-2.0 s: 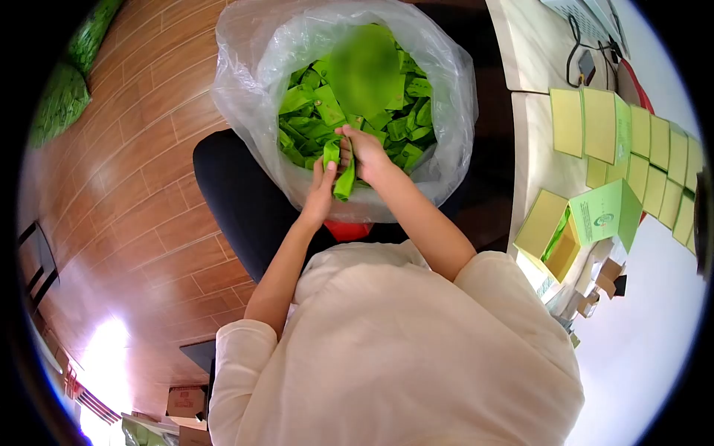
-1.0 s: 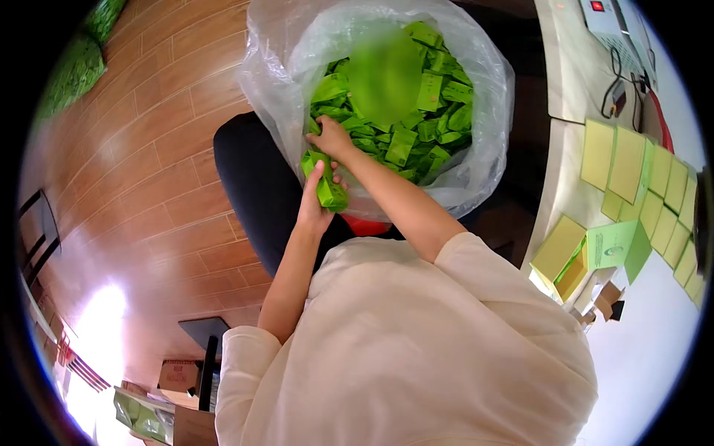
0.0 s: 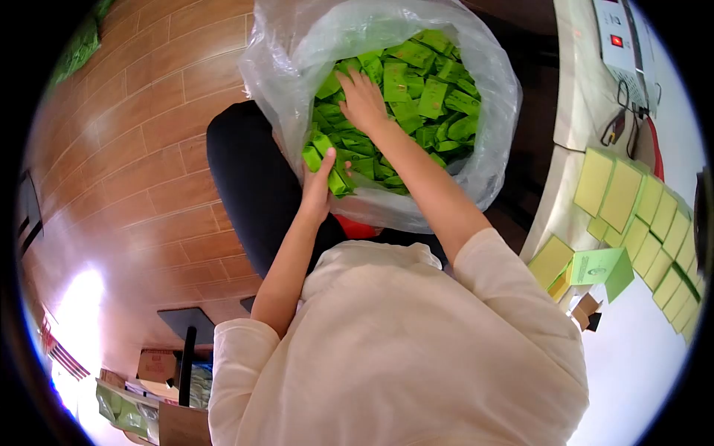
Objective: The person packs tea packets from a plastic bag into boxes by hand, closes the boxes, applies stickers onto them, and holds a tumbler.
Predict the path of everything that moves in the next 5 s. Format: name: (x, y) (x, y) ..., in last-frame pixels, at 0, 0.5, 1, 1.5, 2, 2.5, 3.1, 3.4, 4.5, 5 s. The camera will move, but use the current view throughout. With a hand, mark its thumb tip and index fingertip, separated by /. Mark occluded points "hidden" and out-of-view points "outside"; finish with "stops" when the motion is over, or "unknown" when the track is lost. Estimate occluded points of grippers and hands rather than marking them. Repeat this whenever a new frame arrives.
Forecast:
bunch of green tea packets: (328, 165) (338, 157) (412, 193) (579, 322) (554, 295) (553, 286) (556, 281) (556, 281) hidden hidden
left hand: (333, 151)/(328, 147) (342, 143)/(344, 138) (435, 201)/(418, 161) (584, 337)/(602, 305) (576, 294)/(578, 278) (576, 279)/(584, 271) (540, 313)/(562, 277) (512, 235)/(520, 225) (352, 149)/(335, 145) (339, 143)/(320, 142)
right hand: (347, 96)/(341, 76) (378, 83)/(375, 84) (446, 176)/(443, 163) (594, 332)/(604, 313) (575, 296)/(573, 278) (566, 286)/(572, 283) (566, 286)/(566, 273) (583, 292)/(588, 285) (371, 180)/(364, 163) (369, 125)/(375, 123)

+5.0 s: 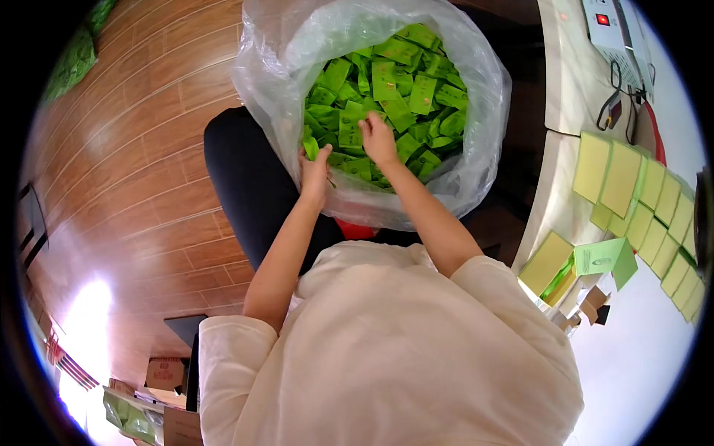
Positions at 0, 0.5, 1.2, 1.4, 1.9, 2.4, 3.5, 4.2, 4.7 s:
bunch of green tea packets: (312, 149) (338, 161) (332, 163) (331, 162) (346, 164) (333, 168) (341, 167) (385, 194) (393, 213)
left hand: (328, 145)/(311, 145) (354, 153)/(332, 143) (349, 153)/(313, 144) (345, 150)/(315, 146) (358, 153)/(337, 138) (331, 147)/(329, 145) (337, 143)/(357, 141) (407, 216)/(393, 161) (423, 224)/(398, 183)
right hand: (358, 125)/(364, 123) (350, 140)/(347, 128) (345, 109)/(351, 106) (343, 103)/(348, 96) (349, 133)/(343, 132) (358, 127)/(364, 112) (423, 183)/(421, 172) (410, 183)/(400, 203) (445, 178)/(431, 181)

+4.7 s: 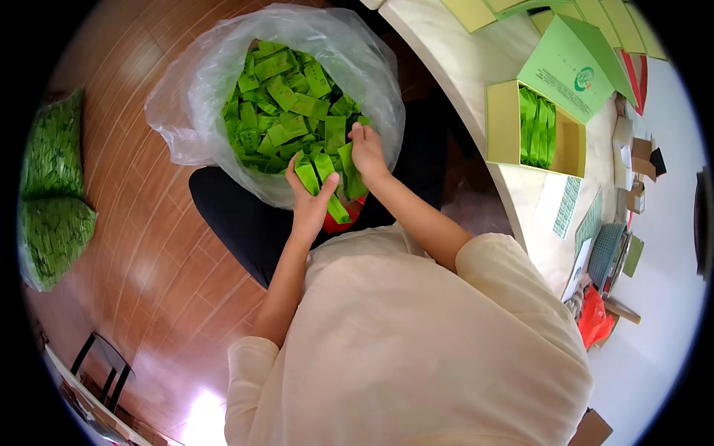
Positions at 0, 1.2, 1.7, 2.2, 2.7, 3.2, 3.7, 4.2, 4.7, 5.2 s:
bunch of green tea packets: (324, 184) (593, 143) (560, 148) (558, 146) (549, 134) (549, 134) hidden hidden hidden hidden
bunch of green tea packets: hidden hidden hidden hidden hidden hidden hidden hidden (275, 156) (248, 157)
left hand: (335, 174)/(304, 158) (622, 151)/(605, 107) (585, 140)/(574, 114) (572, 151)/(585, 120) (544, 151)/(548, 90) (462, 132)/(460, 105) (278, 185)/(267, 184) (268, 180)/(267, 180) (259, 153)/(255, 151) (234, 137)/(244, 131)
right hand: (353, 126)/(348, 137) (623, 141)/(612, 120) (591, 138)/(578, 120) (579, 136)/(585, 127) (579, 131)/(583, 129) (582, 121)/(593, 112) (302, 168)/(300, 148) (304, 162)/(303, 155) (289, 144)/(291, 144) (283, 106)/(286, 114)

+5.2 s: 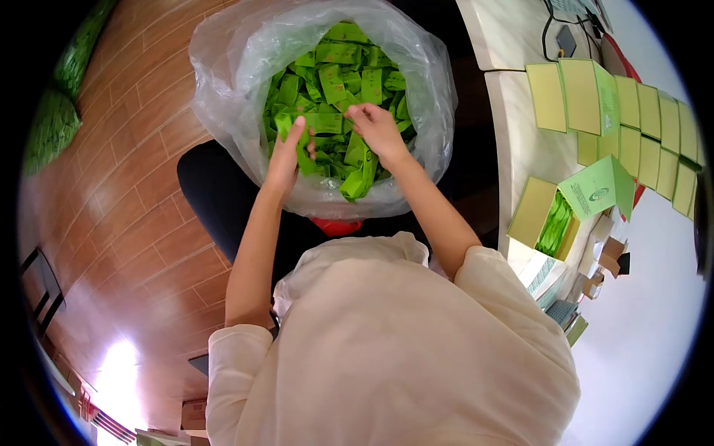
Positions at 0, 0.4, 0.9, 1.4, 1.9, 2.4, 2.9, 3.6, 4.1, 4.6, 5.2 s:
bunch of green tea packets: (297, 143) (334, 179) (302, 178) (297, 177) (305, 166) (301, 168) (340, 152) (598, 274) (586, 253) (574, 253) (563, 242)
left hand: (295, 116)/(301, 113) (340, 160)/(340, 158) (306, 156)/(305, 162) (296, 156)/(298, 159) (306, 157)/(290, 152) (308, 155)/(293, 152) (351, 141)/(320, 120) (600, 276)/(618, 225) (596, 255)/(596, 225) (584, 241)/(584, 222) (572, 231)/(586, 226)
right hand: (353, 108)/(349, 115) (335, 119)/(333, 118) (333, 158)/(330, 143) (325, 152)/(325, 150) (325, 180)/(319, 174) (371, 136)/(379, 134) (355, 134)/(357, 133) (602, 273)/(618, 253) (602, 254)/(597, 238) (591, 245)/(581, 235) (569, 238)/(580, 230)

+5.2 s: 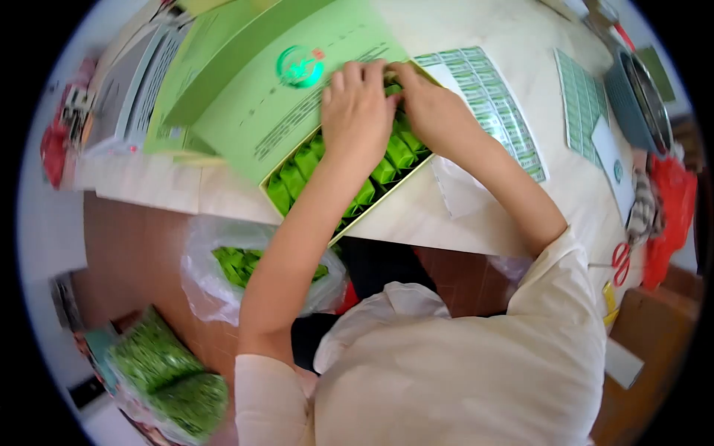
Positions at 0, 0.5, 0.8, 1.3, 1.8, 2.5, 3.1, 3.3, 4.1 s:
bunch of green tea packets: (399, 125) (282, 197) hidden hidden hidden hidden hidden hidden hidden
bunch of green tea packets: hidden hidden hidden hidden (273, 283) (266, 314) (273, 300) (240, 288) (407, 44)
left hand: (390, 97)/(382, 64) (233, 293)/(233, 287) (282, 300)/(278, 292) (328, 300)/(332, 302) (279, 293)/(251, 297) (245, 314)/(246, 300) (267, 297)/(255, 276) (206, 314)/(208, 262) (410, 117)/(413, 105)
right hand: (408, 100)/(398, 73) (307, 314)/(289, 318) (295, 271)/(288, 268) (333, 265)/(317, 260) (268, 279)/(275, 277) (264, 285)/(269, 293) (251, 282)/(248, 273) (241, 327)/(211, 278) (413, 63)/(401, 16)

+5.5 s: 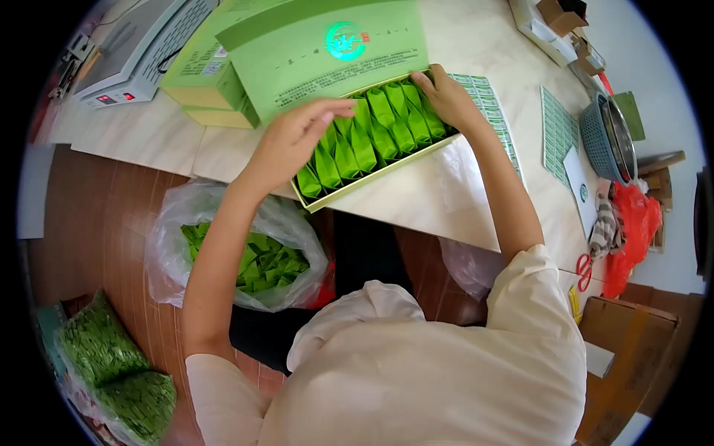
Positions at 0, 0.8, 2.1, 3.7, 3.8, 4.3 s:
open green tea box with hinged lid: (368, 134) (366, 125) (378, 117) stops
left hand: (335, 123)/(346, 104) (386, 170)/(363, 152) (438, 133)/(447, 100) (437, 129)/(442, 104) stops
right hand: (413, 74)/(428, 76) (438, 67)/(425, 69) (554, 144)/(564, 137) (579, 160)/(585, 161) (577, 156)/(584, 159) (568, 153)/(575, 161)

